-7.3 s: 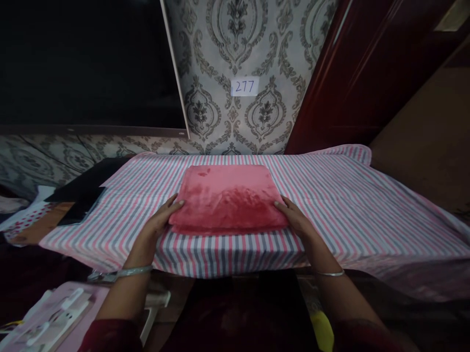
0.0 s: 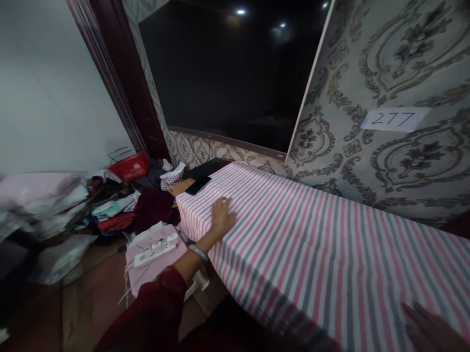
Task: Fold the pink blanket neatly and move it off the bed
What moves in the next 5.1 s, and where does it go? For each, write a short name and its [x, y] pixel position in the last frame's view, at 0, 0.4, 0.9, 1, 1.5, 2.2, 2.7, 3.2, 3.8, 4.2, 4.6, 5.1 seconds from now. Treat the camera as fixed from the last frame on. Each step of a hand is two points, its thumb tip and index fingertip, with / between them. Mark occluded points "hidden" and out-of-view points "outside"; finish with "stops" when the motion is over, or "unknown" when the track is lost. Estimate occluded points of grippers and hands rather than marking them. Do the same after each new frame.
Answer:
black smartphone: [198, 185] [198, 185] [200, 181] [201, 180] [260, 192] [343, 227] [350, 238] [337, 219] [315, 204] stops
left hand: [232, 213]/[231, 200] [199, 193]/[187, 182] [200, 190]/[193, 177] [202, 188]/[193, 176] [258, 200]/[248, 185] [338, 239]/[319, 212] [334, 223]/[355, 244] [320, 205]/[345, 222] [299, 195]/[321, 204] [299, 197]/[321, 206] stops

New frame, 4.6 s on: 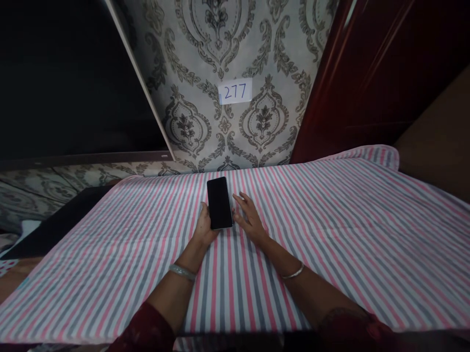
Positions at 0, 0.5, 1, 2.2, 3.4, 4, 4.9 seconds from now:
left hand: [204, 201]/[225, 199] [206, 203]/[225, 202] [207, 201]/[227, 200] [226, 212]/[229, 204] [201, 198]/[224, 198] stops
right hand: [234, 214]/[233, 196] [233, 218]/[233, 196] [233, 219]/[231, 197] [243, 207]/[239, 197] [232, 222]/[225, 207] [228, 225]/[222, 207] [229, 226]/[222, 211]

